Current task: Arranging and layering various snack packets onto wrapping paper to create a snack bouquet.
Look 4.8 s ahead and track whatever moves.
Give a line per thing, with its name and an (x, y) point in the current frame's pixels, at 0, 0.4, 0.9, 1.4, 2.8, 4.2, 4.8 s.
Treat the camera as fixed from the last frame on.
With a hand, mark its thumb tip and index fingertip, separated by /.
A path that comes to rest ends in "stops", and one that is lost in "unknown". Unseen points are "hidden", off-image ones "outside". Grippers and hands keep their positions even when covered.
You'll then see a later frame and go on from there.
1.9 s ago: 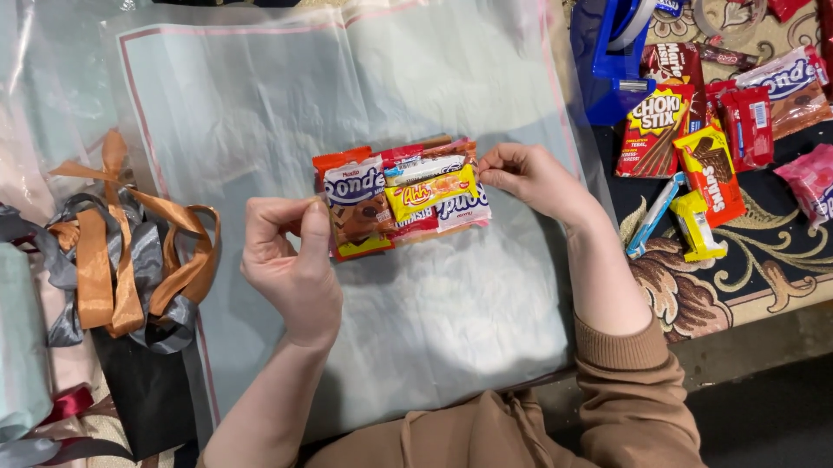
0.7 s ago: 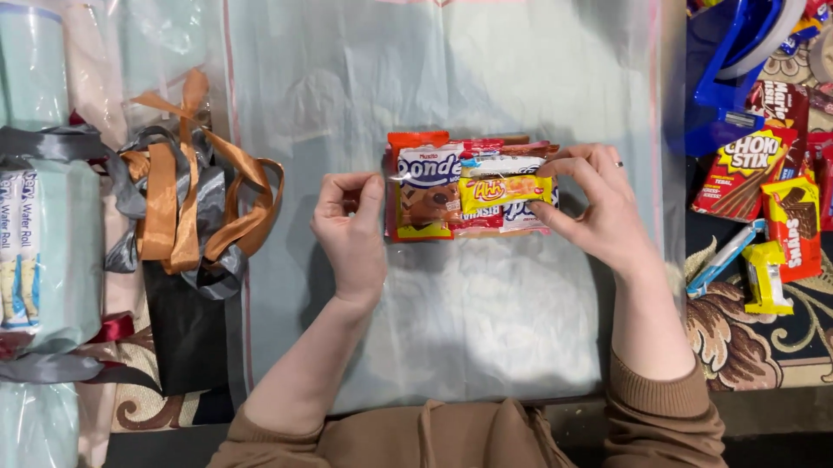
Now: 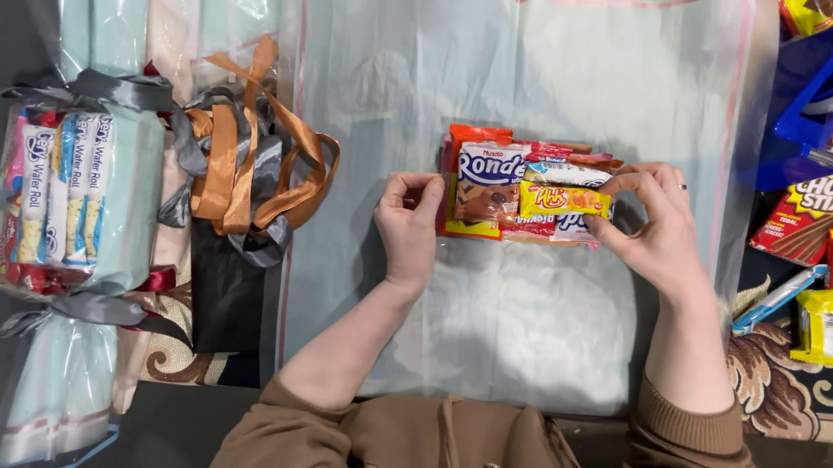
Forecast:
taped bundle of snack packets: (527, 186) (525, 187) (533, 187) (549, 188) (541, 198) (519, 227) (519, 227)
pale mint wrapping paper with pink border: (508, 198) (508, 198) (508, 198) (508, 198) (508, 198) (476, 268) (469, 273)
left hand: (436, 181)/(435, 186) (443, 183)/(442, 190) (451, 181)/(423, 169) (474, 185)/(459, 173) (439, 173)/(443, 168) (331, 424)/(357, 328) (268, 341)/(312, 331)
right hand: (592, 218)/(609, 195) (593, 217)/(610, 194) (593, 223)/(609, 196) (603, 220)/(614, 189) (633, 184)/(633, 161) (540, 437)/(518, 403) (761, 464)/(722, 403)

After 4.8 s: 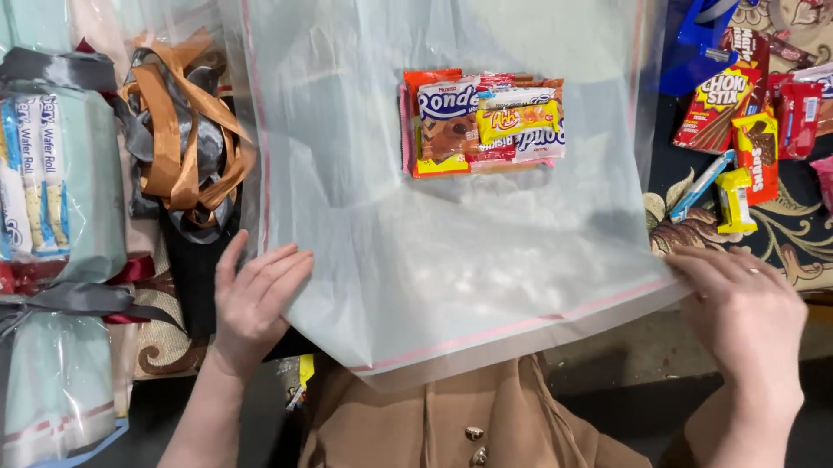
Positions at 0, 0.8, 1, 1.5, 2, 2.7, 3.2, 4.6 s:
pale mint wrapping paper with pink border: (449, 169) (475, 184) (467, 179) (458, 142) (456, 133) (458, 148) stops
left hand: (271, 275)/(311, 262) (276, 265)/(291, 255) (264, 265)/(282, 258) (262, 259)/(261, 264) (234, 246)/(243, 253) (300, 227)/(304, 218) (449, 266)/(452, 221) (441, 267)/(447, 216)
right hand: (712, 296)/(675, 257) (694, 239)/(697, 220) (678, 250)/(674, 234) (661, 233)/(660, 225) (692, 204)/(681, 247) (642, 209)/(661, 230) (642, 206)/(659, 226) (522, 254)/(519, 201)

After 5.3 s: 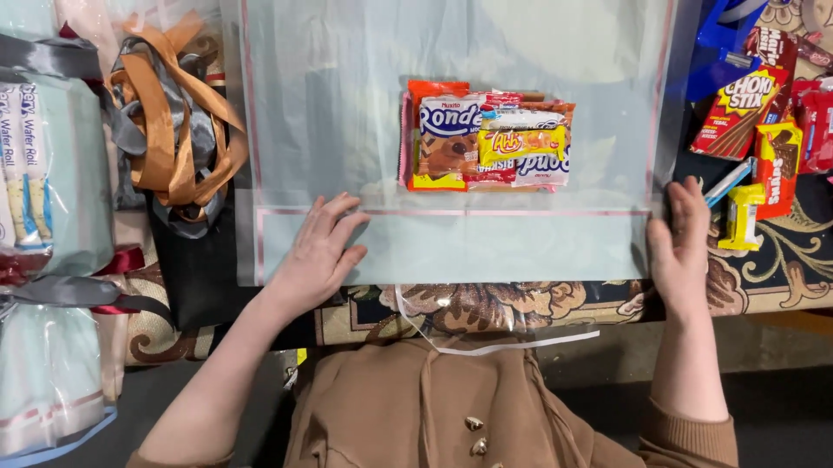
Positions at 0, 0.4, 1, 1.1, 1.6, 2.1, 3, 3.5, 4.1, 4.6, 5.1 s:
pale mint wrapping paper with pink border: (458, 143) (458, 144) (458, 143) (456, 139) (460, 128) (465, 123) (455, 116) (460, 112) (460, 112) (458, 109) (457, 101)
left hand: (364, 246)/(367, 220) (381, 262)/(369, 215) (304, 273)/(325, 243) (299, 269)/(314, 243) (259, 196)/(251, 203) (246, 180)/(260, 153) (407, 264)/(419, 207) (407, 265)/(420, 207) (402, 225)/(405, 198) (397, 208)/(398, 203) (396, 191)/(392, 194)
right hand: (658, 225)/(674, 186) (637, 238)/(662, 200) (615, 274)/(595, 244) (623, 268)/(604, 243) (653, 206)/(652, 209) (639, 180)/(654, 190) (695, 215)/(684, 235) (555, 225)/(560, 208) (539, 215)/(533, 205) (544, 218)/(540, 205) (560, 194)/(560, 189)

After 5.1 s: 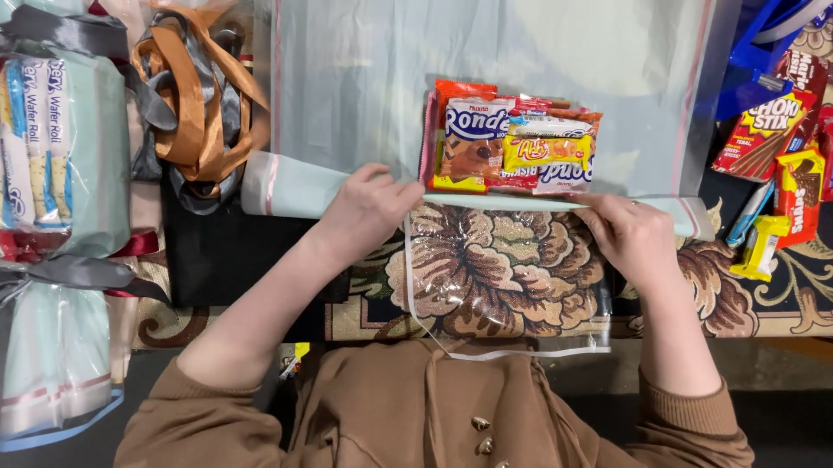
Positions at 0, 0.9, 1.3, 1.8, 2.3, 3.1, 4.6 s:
pale mint wrapping paper with pink border: (484, 109) (490, 97) (490, 94) (486, 107) (487, 110) (489, 100) (483, 91)
left hand: (416, 195)/(411, 197) (334, 187)/(327, 182) (398, 192)/(425, 154) (451, 212)/(445, 223) (442, 213)/(441, 213) (459, 197)/(452, 178) (336, 188)/(331, 182)
right hand: (580, 208)/(581, 204) (550, 187)/(556, 190) (551, 184)/(559, 187) (560, 219)/(560, 204) (568, 213)/(555, 208) (569, 201)/(575, 192) (498, 177)/(490, 172)

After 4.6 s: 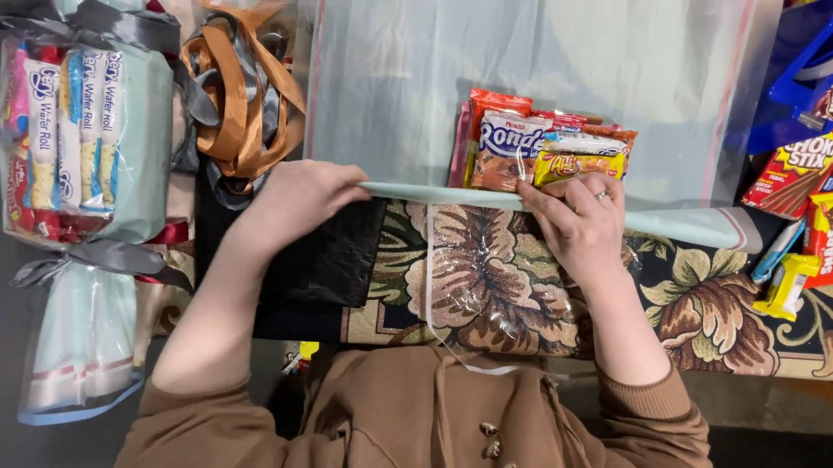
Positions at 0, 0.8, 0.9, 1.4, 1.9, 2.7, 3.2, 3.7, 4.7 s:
pale mint wrapping paper with pink border: (521, 109) (524, 115) (522, 123) (518, 128) (521, 124) (520, 131) (519, 131) (513, 162) (508, 188)
left hand: (365, 193)/(361, 187) (461, 205)/(453, 211) (456, 221)/(447, 229) (438, 214)/(438, 208) (448, 216)/(443, 216) (452, 249)/(439, 225) (438, 222)/(442, 201) (424, 284)/(409, 279) (414, 296)/(420, 252)
right hand: (528, 194)/(520, 189) (578, 232)/(581, 222) (577, 247)/(574, 238) (596, 248)/(597, 237) (575, 238)/(578, 234) (558, 261)/(568, 237) (610, 234)/(615, 218) (618, 323)/(613, 302) (570, 330)/(580, 294)

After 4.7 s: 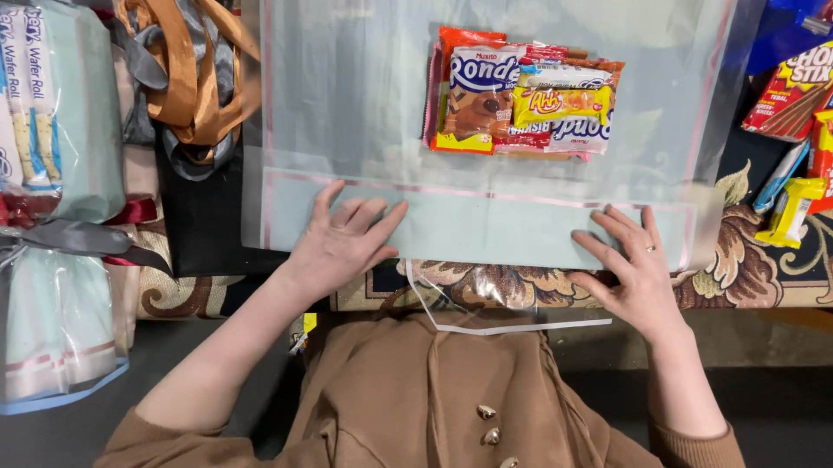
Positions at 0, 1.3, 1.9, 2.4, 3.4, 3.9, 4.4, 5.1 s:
pale mint wrapping paper with pink border: (488, 130) (485, 133) (490, 127) (490, 117) (497, 87) (496, 65) (496, 58) (495, 58)
left hand: (398, 254)/(400, 207) (335, 227)/(336, 215) (344, 230)/(360, 227) (369, 206)/(349, 219) (356, 149)/(365, 163) (390, 148)/(390, 163) (421, 140)/(417, 143) (424, 148)/(420, 142)
right hand: (564, 276)/(572, 237) (640, 259)/(637, 244) (621, 253)/(618, 240) (633, 232)/(644, 238) (614, 183)/(634, 179) (589, 172)/(599, 170) (597, 162)/(611, 164) (606, 164)/(620, 164)

